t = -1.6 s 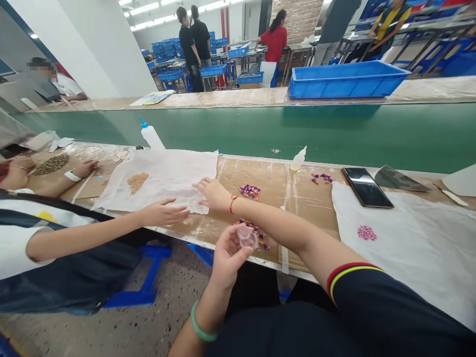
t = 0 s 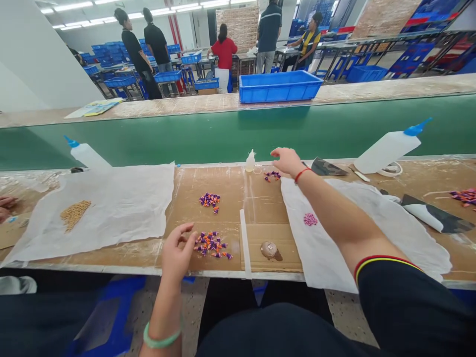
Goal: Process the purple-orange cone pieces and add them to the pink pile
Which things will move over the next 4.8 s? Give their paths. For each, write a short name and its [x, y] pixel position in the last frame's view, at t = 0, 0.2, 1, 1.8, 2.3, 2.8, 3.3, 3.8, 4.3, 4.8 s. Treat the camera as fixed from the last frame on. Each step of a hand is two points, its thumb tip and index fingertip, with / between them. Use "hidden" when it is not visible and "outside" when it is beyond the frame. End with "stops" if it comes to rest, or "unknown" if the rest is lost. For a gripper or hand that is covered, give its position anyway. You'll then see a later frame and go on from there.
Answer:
purple-orange cone piece: hidden hidden [230, 211] [240, 230] [242, 237] [259, 244] [289, 249] [289, 251] [285, 250] [255, 243]
left hand: [194, 230]/[193, 224] [203, 216]/[205, 215] [234, 213]/[231, 213] [243, 231]/[234, 230] [243, 235]/[235, 236] [260, 240]/[256, 245] [291, 247]/[289, 254] [287, 248]/[284, 254] [287, 246]/[280, 252] [260, 248]/[254, 245]
right hand: [275, 161]/[272, 156] [296, 177]/[297, 177] [340, 228]/[337, 230] [321, 225]/[318, 227] [321, 227]/[320, 228] [321, 227]/[320, 231] [296, 245]/[297, 256] [295, 249]/[301, 257] [290, 246]/[295, 255] [285, 241]/[291, 247]

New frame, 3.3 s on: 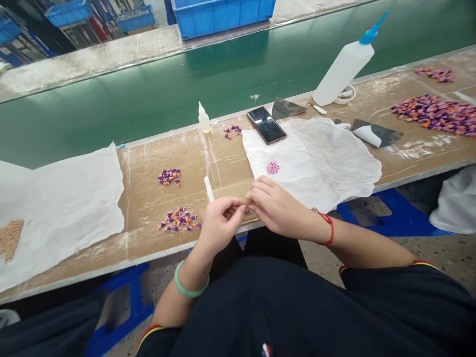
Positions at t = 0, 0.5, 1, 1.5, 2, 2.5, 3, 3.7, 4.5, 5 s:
purple-orange cone piece: [245, 208] [244, 211] [239, 211] [213, 213] [213, 222] [211, 221] [213, 231] [220, 238] [214, 238] [175, 226]
thin wooden toothpick: hidden hidden hidden hidden hidden hidden [223, 229] [238, 232] [229, 231] [236, 204]
left hand: [246, 206]/[247, 212] [241, 209]/[240, 215] [240, 208]/[236, 214] [217, 216]/[213, 215] [215, 219]/[210, 224] [214, 220]/[209, 224] [214, 235]/[213, 233] [222, 245]/[217, 242] [209, 246]/[217, 237] [175, 226]/[177, 227]
right hand: [251, 203]/[252, 213] [248, 207]/[254, 214] [243, 207]/[248, 213] [243, 200]/[249, 205] [238, 203]/[244, 206] [235, 204]/[242, 207] [220, 227]/[229, 230] [232, 234]/[235, 243] [223, 235]/[225, 240] [244, 199]/[248, 200]

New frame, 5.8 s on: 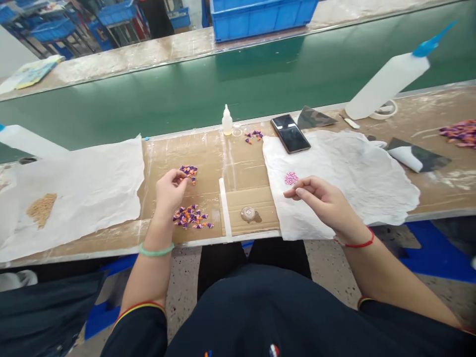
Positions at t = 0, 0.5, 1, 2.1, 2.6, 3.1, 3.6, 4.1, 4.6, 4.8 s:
purple-orange cone piece: [186, 178] [217, 207] [232, 221] [265, 219] [266, 223] [262, 224] [265, 224] [229, 222] [226, 230] [226, 230]
left hand: [186, 180]/[187, 178] [219, 209]/[221, 206] [232, 220]/[229, 218] [270, 219]/[265, 224] [269, 219]/[262, 225] [271, 215]/[257, 224] [261, 221]/[259, 231] [232, 222]/[226, 225] [232, 233]/[227, 233] [231, 233]/[227, 233]
right hand: [293, 190]/[294, 191] [301, 185]/[298, 186] [302, 190]/[299, 191] [274, 212]/[273, 224] [272, 217]/[274, 226] [270, 219]/[268, 227] [270, 221]/[272, 226] [263, 211]/[268, 217] [255, 211]/[260, 214] [251, 213]/[259, 216]

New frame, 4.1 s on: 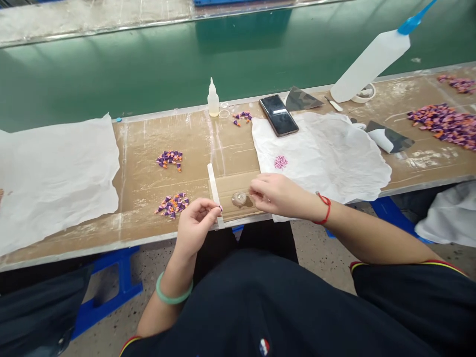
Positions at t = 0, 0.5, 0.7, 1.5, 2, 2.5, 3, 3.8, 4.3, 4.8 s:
purple-orange cone piece: [220, 209] [218, 217] [218, 218] [229, 221] [231, 221] [233, 222] [233, 223] [232, 223] [234, 223] [230, 220]
left hand: [223, 209]/[217, 212] [224, 220]/[218, 220] [223, 220]/[218, 220] [233, 229]/[225, 226] [235, 228]/[229, 225] [237, 229]/[229, 227] [237, 230]/[231, 228] [236, 230]/[228, 228] [237, 231]/[230, 229] [233, 227]/[224, 225]
right hand: [254, 195]/[259, 201] [246, 197]/[251, 199] [242, 198]/[250, 201] [239, 218]/[242, 225] [242, 219]/[245, 226] [243, 219]/[248, 226] [245, 220]/[251, 226] [243, 222]/[248, 228] [244, 224]/[250, 228] [238, 218]/[243, 224]

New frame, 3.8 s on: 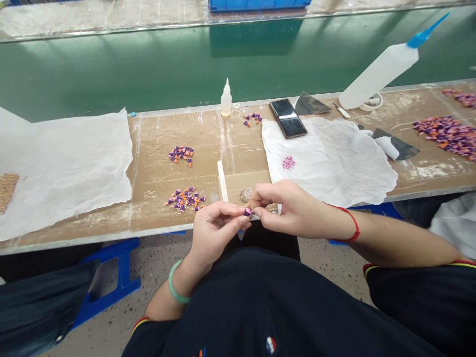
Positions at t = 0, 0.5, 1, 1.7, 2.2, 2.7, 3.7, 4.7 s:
purple-orange cone piece: [248, 212] [249, 213] [245, 210] [239, 207] [242, 207] [243, 208] hidden hidden
left hand: [252, 218]/[243, 217] [253, 220]/[244, 218] [250, 215]/[239, 214] [244, 216]/[230, 214] [249, 216]/[233, 215] [251, 218]/[234, 218] [238, 215]/[229, 209] unknown
right hand: [257, 213]/[263, 218] [258, 215]/[264, 219] [253, 208]/[257, 214] [257, 206]/[251, 214] [262, 213]/[247, 215] [273, 217]/[274, 228] [250, 236]/[242, 228] [271, 221]/[265, 213]

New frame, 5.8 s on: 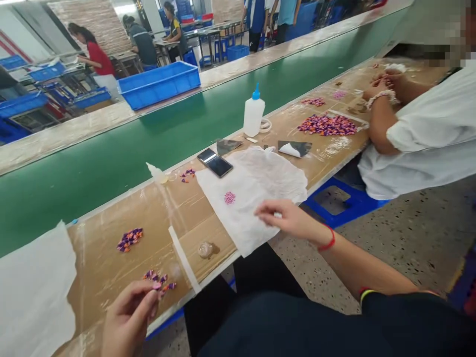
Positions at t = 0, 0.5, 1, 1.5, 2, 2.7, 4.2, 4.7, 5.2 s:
purple-orange cone piece: [157, 288] [186, 292] [183, 294] [179, 300] [169, 306] [166, 324] [190, 320] [157, 320] [169, 303]
left hand: [154, 290]/[153, 289] [181, 289]/[182, 291] [174, 296]/[178, 294] [170, 296]/[178, 295] [156, 313]/[171, 304] [166, 340]/[171, 319] [188, 325]/[188, 309] [154, 320]/[159, 324] [161, 306]/[169, 312]
right hand: [259, 219]/[256, 223] [238, 204]/[237, 207] [236, 205]/[235, 207] [234, 205]/[237, 208] [239, 200]/[239, 205] [153, 333]/[175, 333] unknown

